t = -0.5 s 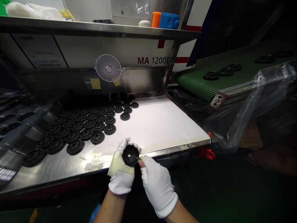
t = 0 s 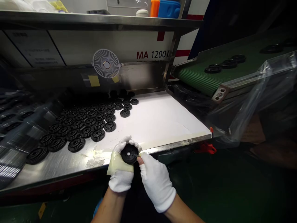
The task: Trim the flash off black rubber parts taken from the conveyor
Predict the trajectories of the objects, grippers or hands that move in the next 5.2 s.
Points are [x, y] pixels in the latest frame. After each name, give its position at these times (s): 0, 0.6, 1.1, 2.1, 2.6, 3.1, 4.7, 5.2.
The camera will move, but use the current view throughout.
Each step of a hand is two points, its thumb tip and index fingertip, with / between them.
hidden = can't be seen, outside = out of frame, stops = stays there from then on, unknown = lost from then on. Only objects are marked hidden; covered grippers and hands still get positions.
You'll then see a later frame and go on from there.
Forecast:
utility knife: [138, 156] [133, 161] [136, 160] [136, 163] [147, 161] [162, 158] [148, 162] [152, 161]
black rubber disc: [129, 154] [127, 153] [129, 154] [130, 154] [132, 148] [146, 152] [138, 162] [140, 168]
left hand: [125, 143]/[128, 138] [124, 141]/[124, 136] [126, 141]/[127, 137] [127, 142]/[128, 138] [130, 139]/[128, 132] [147, 146]/[146, 138] [140, 154]/[133, 151] [147, 159]/[141, 155]
right hand: [140, 158]/[140, 164] [136, 162]/[136, 168] [140, 162]/[139, 167] [141, 164]/[140, 171] unknown

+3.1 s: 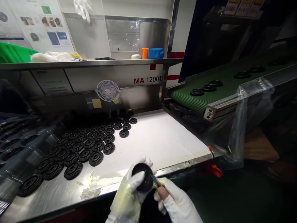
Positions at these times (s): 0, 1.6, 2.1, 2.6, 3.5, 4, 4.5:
utility knife: [159, 185] [144, 190] [147, 188] [169, 191] [185, 201] [179, 195] [176, 192]
black rubber disc: [142, 177] [137, 190] [139, 198] [142, 199] [139, 183] [140, 188] [140, 190]
left hand: [143, 170]/[143, 161] [137, 180]/[130, 177] [144, 186]/[139, 181] [143, 190]/[140, 181] [128, 168]/[133, 161] [129, 168]/[132, 166] [130, 169]/[135, 170]
right hand: [158, 185]/[153, 196] [153, 199]/[144, 188] [154, 191]/[141, 181] [171, 198]/[156, 185] [167, 196]/[157, 176] [145, 183]/[147, 180] [143, 182]/[145, 181]

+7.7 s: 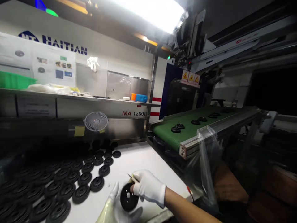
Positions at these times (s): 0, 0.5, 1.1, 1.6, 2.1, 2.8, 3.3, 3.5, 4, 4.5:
utility knife: [133, 178] [115, 218] outside outside outside outside outside outside outside outside
black rubber disc: [129, 196] outside outside outside outside outside outside outside outside outside
left hand: [120, 182]/[127, 182] outside/[105, 206] outside/[100, 208] [100, 217]/[102, 209] [101, 213]/[101, 207] [100, 215]/[100, 203] [101, 214]/[102, 204] [103, 216]/[110, 201] [105, 216]/[112, 202] [106, 214]/[108, 206]
right hand: [134, 186]/[132, 186] [115, 222]/outside outside outside outside outside outside outside outside outside

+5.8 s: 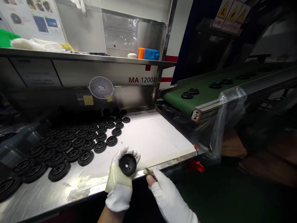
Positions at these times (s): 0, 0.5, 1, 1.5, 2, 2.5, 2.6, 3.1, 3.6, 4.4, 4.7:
utility knife: [151, 174] [171, 122] [181, 93] [175, 89] [143, 144] [132, 169] [132, 171] [131, 178] [128, 180] [134, 177] [133, 179]
black rubber disc: [128, 164] [141, 161] [132, 147] [125, 138] [121, 131] stops
black rubber disc: [187, 95] [187, 95] [183, 96] [180, 97] [131, 160] [122, 174] [121, 176] [121, 173] [121, 172] [121, 174] [122, 176]
left hand: [125, 153]/[126, 149] [136, 148]/[139, 144] unknown

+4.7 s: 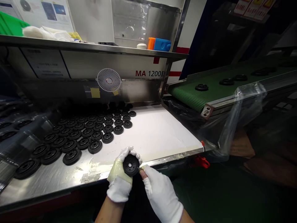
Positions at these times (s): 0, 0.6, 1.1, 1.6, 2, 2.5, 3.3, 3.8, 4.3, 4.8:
utility knife: [141, 169] [139, 169] [140, 167] [139, 170] [141, 166] [141, 167] [136, 172] [136, 174] [142, 167] [139, 170]
left hand: [129, 150]/[130, 150] [130, 149]/[130, 148] [129, 149]/[129, 149] [130, 150]/[129, 148] [129, 150]/[131, 143] [130, 150]/[133, 142] [129, 151]/[130, 143] [130, 150]/[130, 147] [128, 150]/[126, 144] [136, 157]/[131, 147]

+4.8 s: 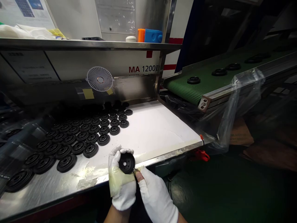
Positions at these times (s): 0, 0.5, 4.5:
black rubber disc: [194, 80] [194, 80] [123, 161]
left hand: [131, 158]/[126, 148] [121, 154]/[120, 151] [114, 152]/[119, 146]

